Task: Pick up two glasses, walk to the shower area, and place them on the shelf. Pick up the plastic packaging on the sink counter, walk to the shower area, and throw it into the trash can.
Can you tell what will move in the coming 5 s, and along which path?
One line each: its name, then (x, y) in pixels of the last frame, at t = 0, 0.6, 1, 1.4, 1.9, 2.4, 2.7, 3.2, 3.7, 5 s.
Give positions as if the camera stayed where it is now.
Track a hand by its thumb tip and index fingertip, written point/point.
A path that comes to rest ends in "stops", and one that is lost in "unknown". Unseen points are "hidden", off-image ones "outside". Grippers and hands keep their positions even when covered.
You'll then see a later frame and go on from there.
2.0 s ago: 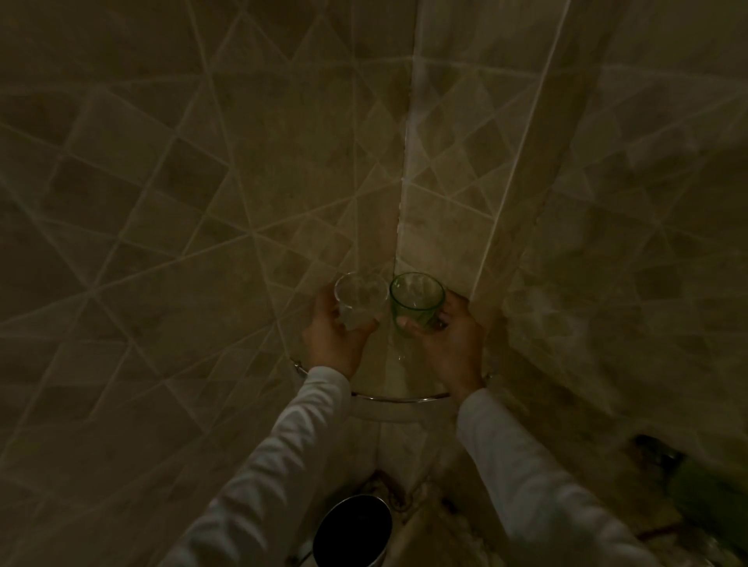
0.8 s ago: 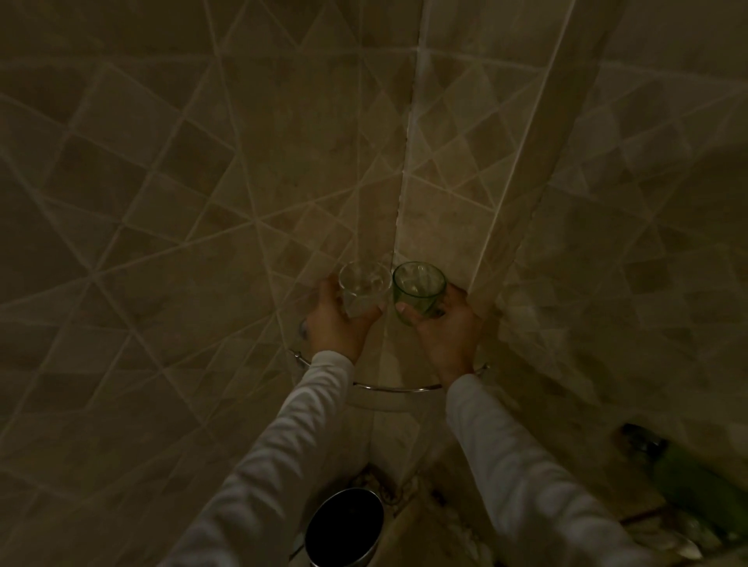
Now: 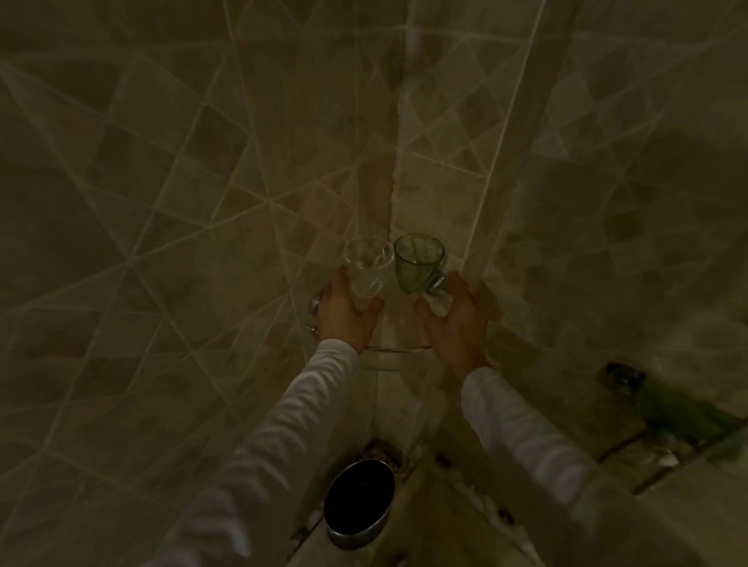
left hand: (385, 296)/(351, 269) (366, 395)/(331, 365) outside unknown
right hand: (414, 296)/(437, 280) (381, 398)/(400, 344) outside/(277, 515) outside unknown

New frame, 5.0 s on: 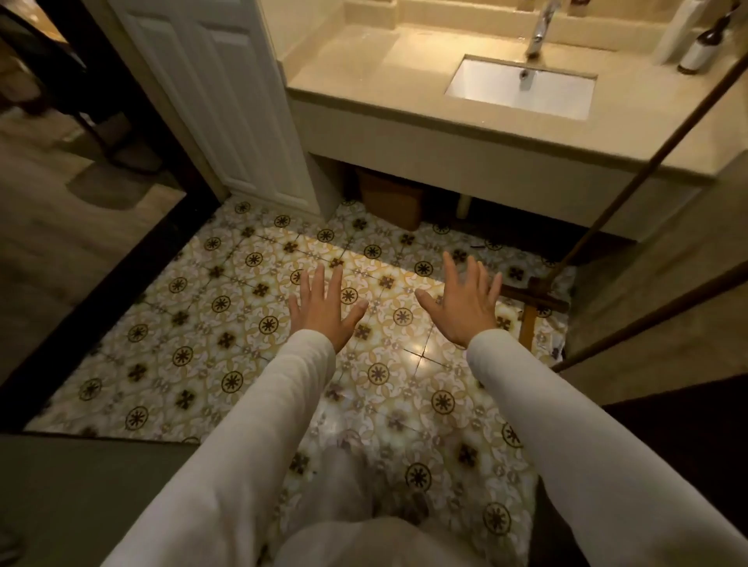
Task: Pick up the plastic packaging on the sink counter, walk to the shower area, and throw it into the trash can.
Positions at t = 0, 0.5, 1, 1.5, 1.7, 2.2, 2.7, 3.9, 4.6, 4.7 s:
clear plastic packaging: (348, 58) (348, 58) (348, 58) (348, 58) (348, 58) (348, 58) (348, 58) (399, 28) outside outside
left hand: (363, 302)/(336, 270) (349, 181)/(326, 163) (359, 107)/(340, 95) (368, 43)/(349, 33) (359, 35)/(342, 26) (333, 13)/(321, 8) (336, 22)/(336, 19) (376, 3)/(374, 13) outside outside
right hand: (421, 290)/(450, 257) (389, 178)/(410, 154) (387, 102)/(405, 85) (397, 42)/(411, 30) (389, 34)/(402, 25) (371, 20)/(388, 15) (373, 37)/(394, 39) (429, 12)/(428, 12) outside outside

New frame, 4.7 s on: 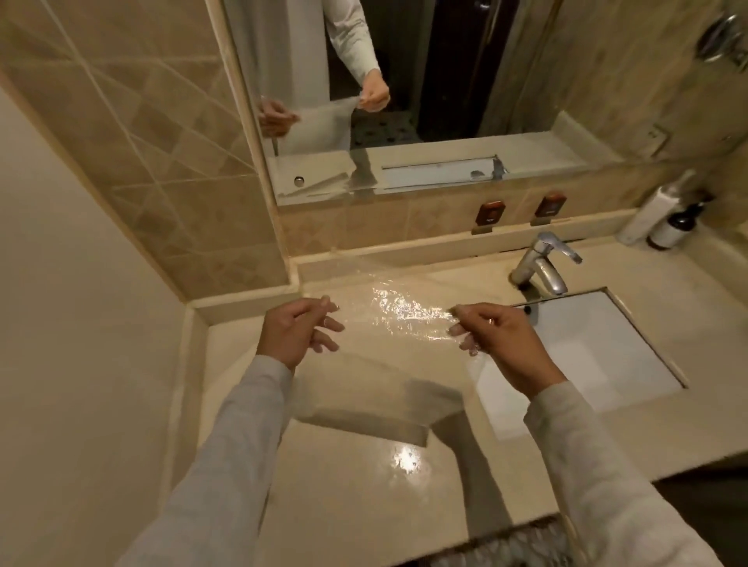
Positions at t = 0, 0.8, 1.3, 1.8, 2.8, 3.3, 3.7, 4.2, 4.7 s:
clear plastic packaging: (392, 316) (493, 396) (685, 545) outside hidden hidden hidden hidden hidden
left hand: (325, 296)/(337, 309) (436, 347)/(433, 358) (639, 421)/(644, 425) outside unknown
right hand: (461, 304)/(448, 311) (562, 453)/(552, 453) outside outside unknown

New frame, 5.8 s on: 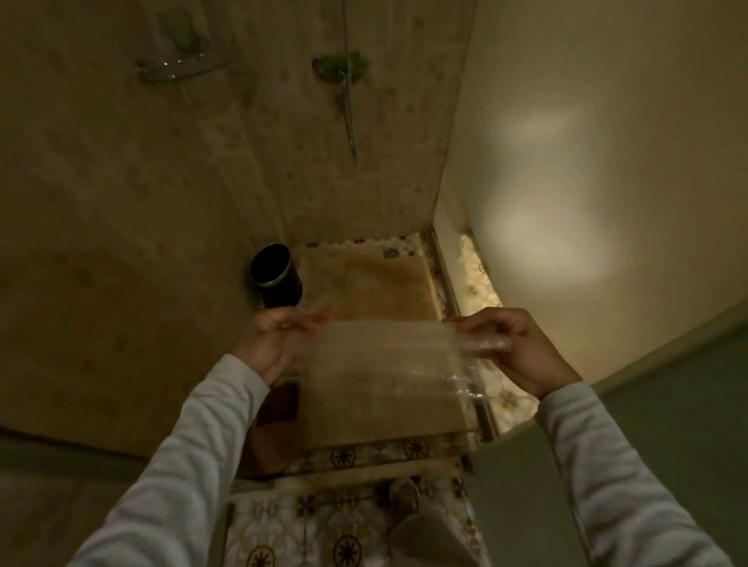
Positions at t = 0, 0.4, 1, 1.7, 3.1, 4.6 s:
clear plastic packaging: (386, 357) (384, 277) (343, 181) (297, 87) (265, 135) (243, 239)
left hand: (313, 340)/(316, 329) (307, 265)/(319, 258) (303, 187)/(294, 177) (272, 100)/(267, 101) (248, 159)/(235, 153) (250, 238)/(246, 244)
right hand: (465, 345)/(456, 329) (449, 261)/(443, 254) (376, 164)/(375, 167) (294, 85)/(298, 94) (270, 114)/(268, 111) (252, 235)/(249, 240)

